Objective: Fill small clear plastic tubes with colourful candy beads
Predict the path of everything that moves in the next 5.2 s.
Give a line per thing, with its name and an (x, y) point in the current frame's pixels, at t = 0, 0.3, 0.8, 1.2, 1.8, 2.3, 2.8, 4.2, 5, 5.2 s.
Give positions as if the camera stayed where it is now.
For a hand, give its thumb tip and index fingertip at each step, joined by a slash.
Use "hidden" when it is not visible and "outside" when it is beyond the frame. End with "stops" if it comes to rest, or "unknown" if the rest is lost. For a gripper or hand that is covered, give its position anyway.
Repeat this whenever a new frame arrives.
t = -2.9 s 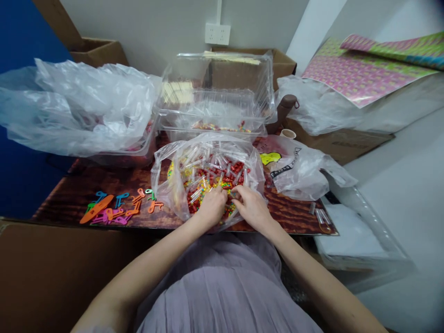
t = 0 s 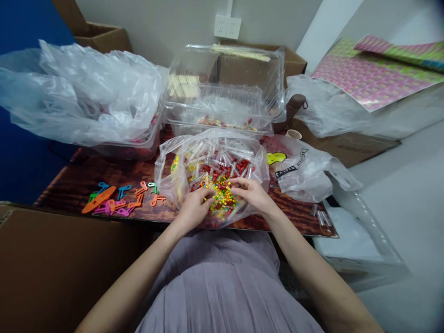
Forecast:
small clear plastic tube: (210, 196) (218, 196) (221, 195) (222, 194) (224, 195) (216, 193) (217, 187) (215, 195) (213, 196) (216, 200)
left hand: (214, 199)/(218, 196) (219, 201)/(223, 195) (222, 202)/(229, 193) (222, 204)/(229, 194) (223, 206)/(232, 194) (220, 198)/(223, 189) (220, 189)/(222, 185) (220, 199)/(225, 199) (219, 195)/(219, 196) (223, 198)/(222, 199)
right hand: (230, 190)/(226, 185) (230, 195)/(227, 189) (231, 195)/(225, 194) (231, 194)/(225, 195) (234, 195)/(226, 198) (226, 192)/(223, 185) (227, 184)/(222, 181) (218, 192)/(220, 191) (230, 197)/(228, 200) (238, 185)/(239, 188)

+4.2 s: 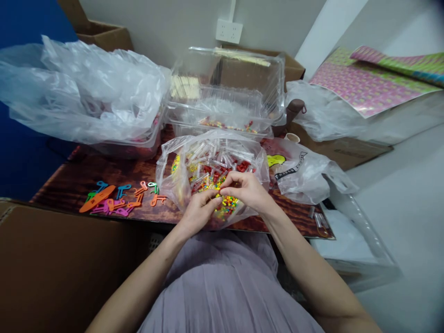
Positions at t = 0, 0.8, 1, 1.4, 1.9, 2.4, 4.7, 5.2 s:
small clear plastic tube: (217, 196) (215, 196) (218, 201) (220, 205) (222, 206) (224, 205) hidden hidden
left hand: (223, 200)/(226, 200) (222, 196)/(221, 196) (226, 199)/(224, 200) (227, 201)/(223, 204) (227, 204)/(223, 208) (228, 205)/(223, 211) unknown
right hand: (220, 192)/(223, 192) (231, 198)/(229, 201) (240, 186)/(241, 190) (229, 190)/(232, 191) (226, 196)/(230, 196) (227, 198)/(231, 199) unknown

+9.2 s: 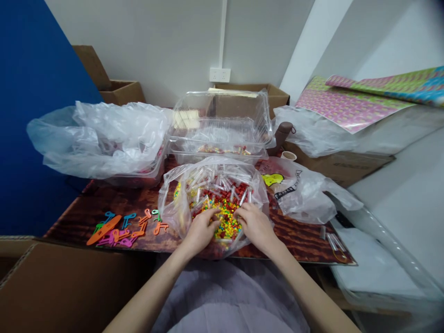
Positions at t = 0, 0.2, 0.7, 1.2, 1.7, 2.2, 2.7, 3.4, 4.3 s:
small clear plastic tube: hidden hidden hidden hidden (228, 213) (219, 221) (203, 220) (209, 223) (204, 218)
left hand: (218, 222)/(222, 212) (216, 221)/(219, 216) (209, 221)/(213, 217) (212, 228)/(215, 231) (222, 222)/(226, 222) (222, 222)/(221, 220) (207, 220)/(208, 215) (213, 223)/(213, 221) (209, 219)/(210, 215)
right hand: (240, 217)/(236, 219) (238, 220)/(237, 223) (225, 221)/(221, 221) (233, 216)/(229, 211) (237, 215)/(234, 211) (228, 220)/(226, 216) (228, 224)/(224, 226) (219, 220)/(219, 215) (224, 224)/(222, 225)

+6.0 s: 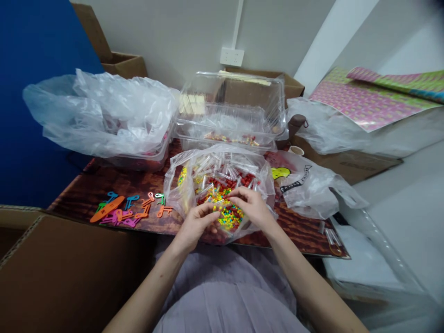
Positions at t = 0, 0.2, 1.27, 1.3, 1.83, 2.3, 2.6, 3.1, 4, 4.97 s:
small clear plastic tube: (216, 212) (216, 213) (212, 206) (213, 206) (221, 214) (217, 212) (216, 208) (233, 151) hidden hidden
left hand: (223, 213)/(223, 211) (222, 214)/(221, 211) (219, 206)/(217, 209) (219, 207)/(217, 210) (226, 215)/(223, 220) (224, 213)/(221, 224) (223, 211)/(219, 222) (216, 173)/(217, 174) (215, 202)/(217, 203) (222, 216)/(226, 212)
right hand: (230, 199)/(228, 200) (225, 202)/(223, 202) (234, 210)/(232, 210) (233, 210)/(232, 210) (224, 199)/(227, 197) (219, 204)/(222, 203) (218, 203)/(219, 203) (241, 143)/(239, 143) (228, 205)/(225, 207) (242, 208)/(237, 202)

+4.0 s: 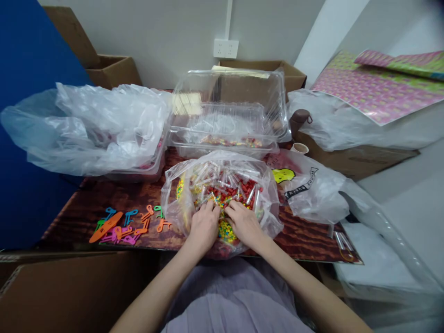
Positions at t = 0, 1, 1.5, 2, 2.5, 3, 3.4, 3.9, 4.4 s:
left hand: (215, 214)/(218, 215) (223, 231)/(227, 225) (224, 229)/(224, 231) (230, 219)/(232, 219) (215, 227)/(216, 230) (213, 228)/(215, 227) (225, 224)/(226, 226) (228, 225)/(225, 226) (224, 227)/(225, 219)
right hand: (229, 217)/(226, 219) (244, 221)/(239, 214) (245, 216)/(243, 218) (246, 215)/(243, 216) (234, 216)/(232, 218) (232, 216)/(226, 214) (236, 212)/(233, 209) (238, 216)/(233, 214) (230, 221)/(227, 216)

